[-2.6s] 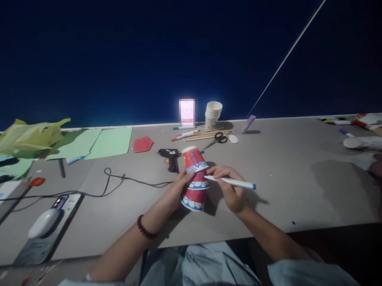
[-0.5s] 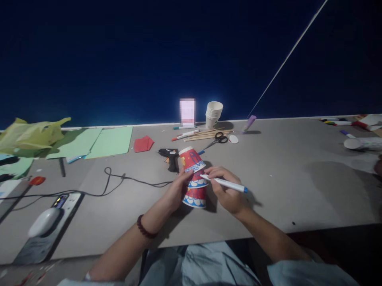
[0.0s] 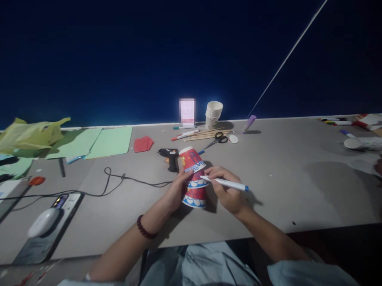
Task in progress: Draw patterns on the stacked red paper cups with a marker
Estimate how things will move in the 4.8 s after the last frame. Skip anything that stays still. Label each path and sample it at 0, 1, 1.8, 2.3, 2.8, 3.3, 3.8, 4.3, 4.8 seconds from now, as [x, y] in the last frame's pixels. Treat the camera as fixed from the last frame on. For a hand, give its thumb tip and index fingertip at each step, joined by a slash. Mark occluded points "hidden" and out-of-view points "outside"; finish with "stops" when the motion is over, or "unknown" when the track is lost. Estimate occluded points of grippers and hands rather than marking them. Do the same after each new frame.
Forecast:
right hand: [212, 178]/[209, 181] [213, 177]/[211, 181] [218, 174]/[215, 176] [212, 177]/[209, 180] [210, 177]/[208, 179] [210, 177]/[208, 181] stops

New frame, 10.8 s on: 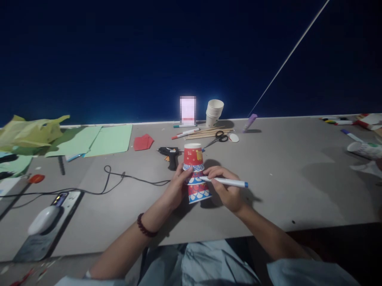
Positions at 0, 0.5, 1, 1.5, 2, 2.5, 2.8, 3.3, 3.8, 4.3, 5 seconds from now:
right hand: [211, 177]/[209, 181] [212, 178]/[209, 182] [213, 177]/[211, 181] [214, 177]/[211, 182] [214, 177]/[210, 180] [218, 174]/[214, 176] [218, 174]/[214, 176] [211, 178]/[207, 180] stops

